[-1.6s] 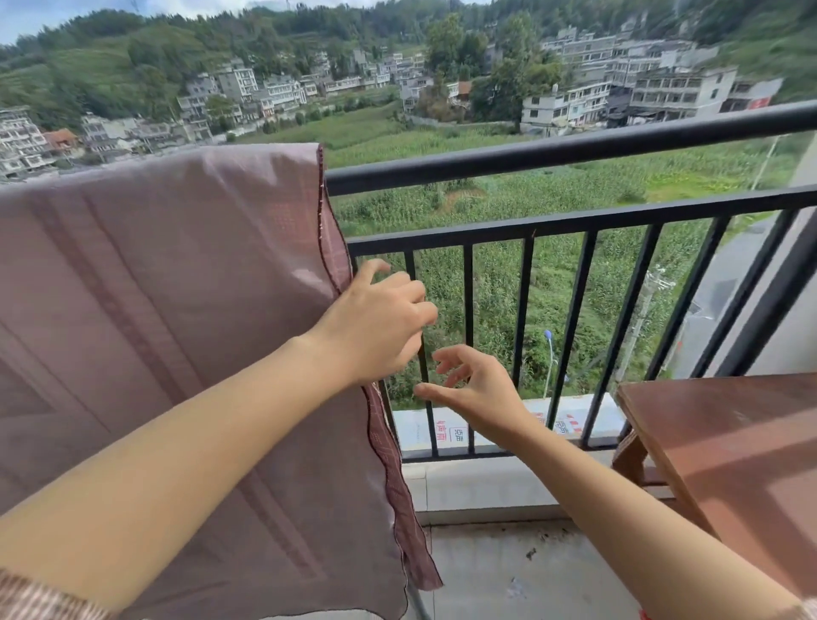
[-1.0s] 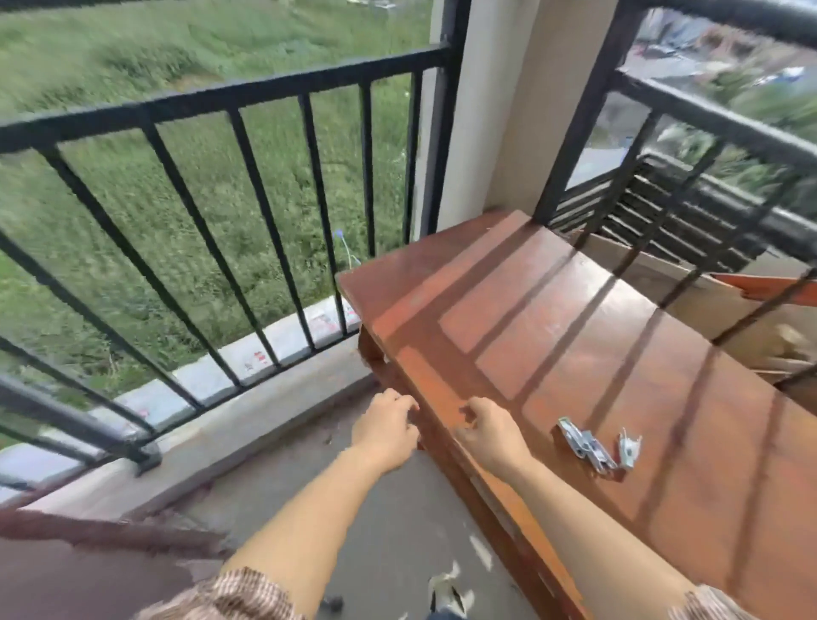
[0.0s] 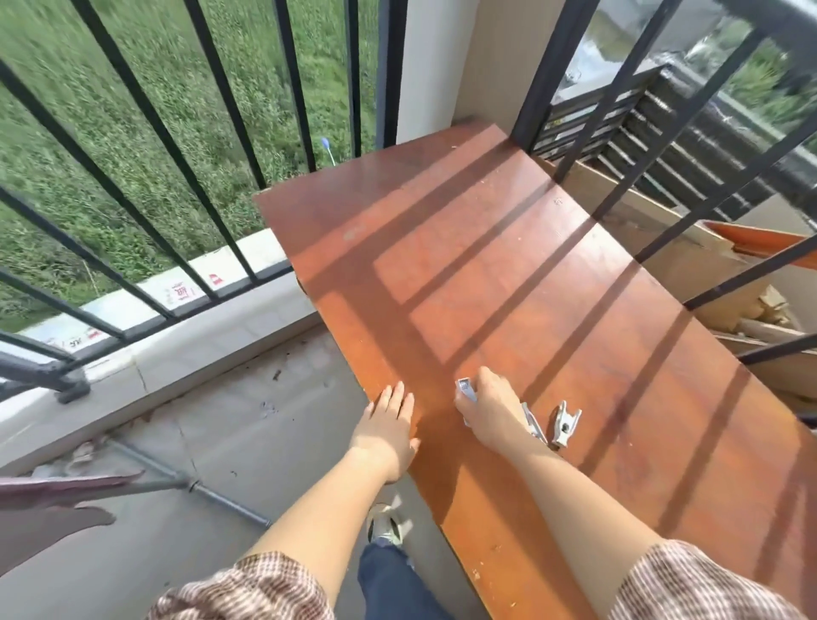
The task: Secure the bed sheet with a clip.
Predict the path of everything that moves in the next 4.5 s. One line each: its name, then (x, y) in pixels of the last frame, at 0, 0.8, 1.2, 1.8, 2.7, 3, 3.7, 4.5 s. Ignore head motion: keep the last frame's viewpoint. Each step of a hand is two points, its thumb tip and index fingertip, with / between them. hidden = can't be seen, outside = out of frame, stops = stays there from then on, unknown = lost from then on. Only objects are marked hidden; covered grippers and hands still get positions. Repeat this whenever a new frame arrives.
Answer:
pink patterned bed sheet: (45, 518) (45, 518) (45, 518) outside outside outside (59, 539) (59, 539)
silver metal clip: (466, 389) outside outside outside outside hidden hidden hidden
silver metal clip: (532, 423) (532, 423) (532, 423) (532, 423) (532, 423) (532, 423) (532, 423) (496, 419)
left hand: (417, 429)/(406, 383) outside outside outside outside outside (411, 461)/(420, 428) (436, 463)/(431, 415)
right hand: (462, 387)/(474, 390) outside outside outside outside (9, 489)/(37, 464) (489, 467)/(493, 462) (502, 423)/(508, 415)

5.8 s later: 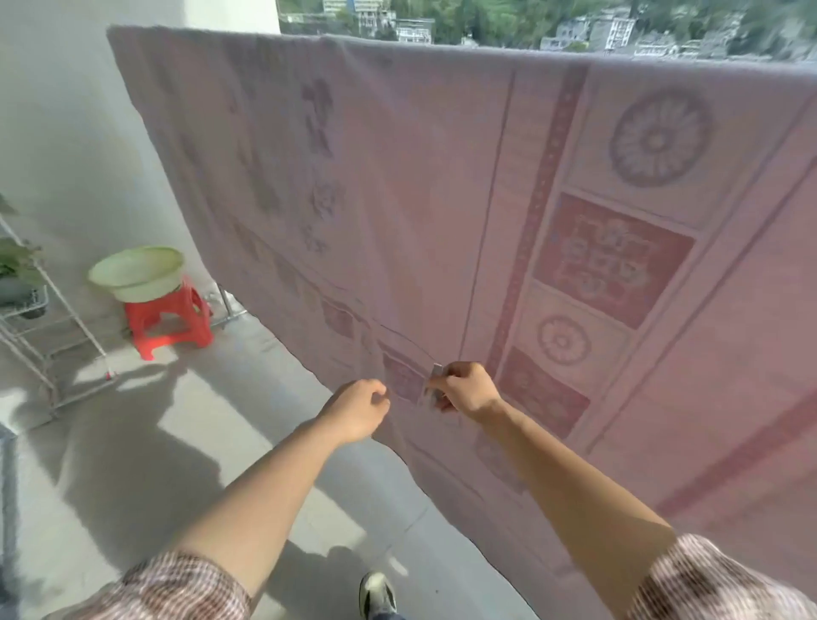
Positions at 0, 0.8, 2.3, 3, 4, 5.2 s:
pink patterned bed sheet: (498, 256) (498, 256) (498, 256) (145, 91) (143, 92) (130, 88)
silver metal clip: (433, 384) (182, 175) (114, 102) (143, 109) (139, 104) (126, 92)
left hand: (385, 399)/(384, 393) (168, 185)/(174, 191) (118, 103)/(131, 114) (148, 111)/(159, 118) (149, 111)/(152, 112) (137, 100)/(141, 101)
right hand: (431, 387)/(435, 393) (184, 173)/(187, 178) (113, 82)/(111, 84) (138, 87)/(140, 87) (138, 78)/(129, 77) (134, 77)/(132, 80)

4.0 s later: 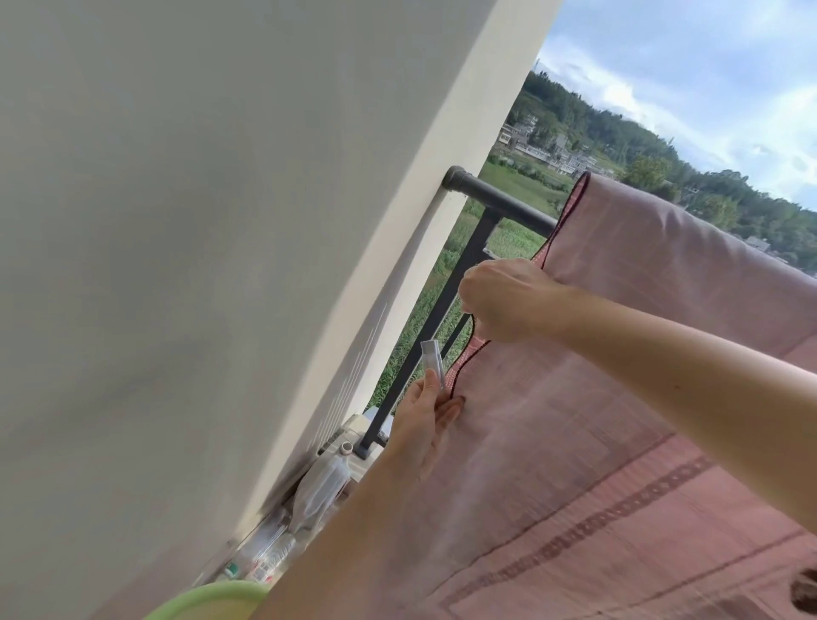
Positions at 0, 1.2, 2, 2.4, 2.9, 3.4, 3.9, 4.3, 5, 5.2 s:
pink patterned bed sheet: (625, 435) (640, 450) (701, 495) (668, 502) stops
silver metal clip: (433, 362) (458, 359) (440, 373) (449, 373) stops
left hand: (436, 370)/(449, 375) (458, 365)/(451, 358) (439, 377)/(431, 358) (623, 548)/(633, 500) outside outside unknown
right hand: (488, 302)/(489, 313) (509, 318)/(506, 330) (510, 403)/(484, 387) (756, 609)/(737, 571) outside outside unknown

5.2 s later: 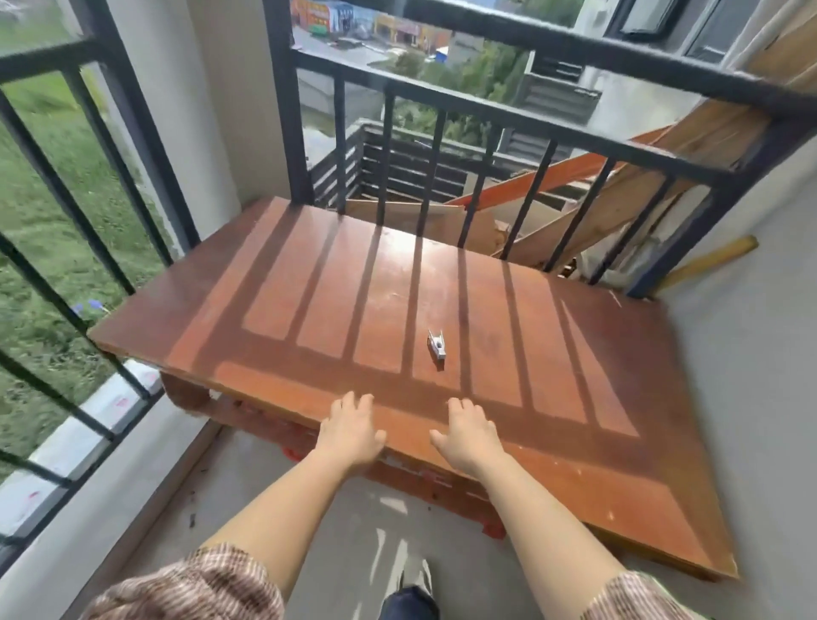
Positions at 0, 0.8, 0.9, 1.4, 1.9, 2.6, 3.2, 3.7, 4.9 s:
silver metal clip: (437, 346) (435, 343) (434, 341) (344, 406) outside hidden hidden hidden hidden
left hand: (380, 427)/(367, 393) (392, 374)/(358, 354) (390, 377)/(359, 354) (306, 459)/(280, 434) outside unknown
right hand: (432, 427)/(451, 401) (431, 339)/(440, 342) (432, 337)/(439, 341) (339, 409)/(353, 409) outside unknown

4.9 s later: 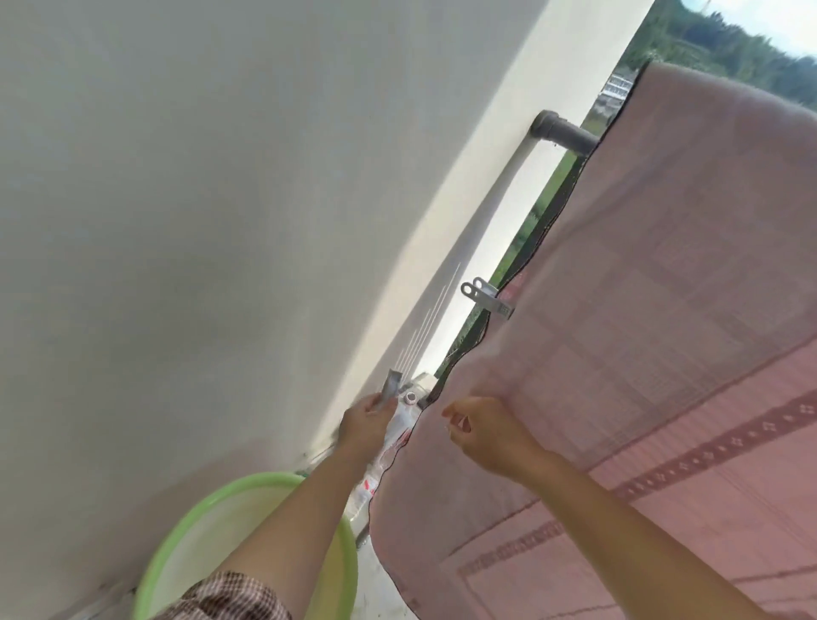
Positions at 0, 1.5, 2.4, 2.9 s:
pink patterned bed sheet: (638, 371) (622, 375) (615, 373) (615, 369)
silver metal clip: (389, 387) (417, 386) (431, 416) (426, 416)
left hand: (400, 396)/(396, 398) (422, 395)/(429, 400) (423, 408)/(409, 416) (416, 408)/(412, 410)
right hand: (448, 421)/(439, 412) (456, 372)/(448, 373) (459, 365)/(449, 384) (460, 361)/(449, 375)

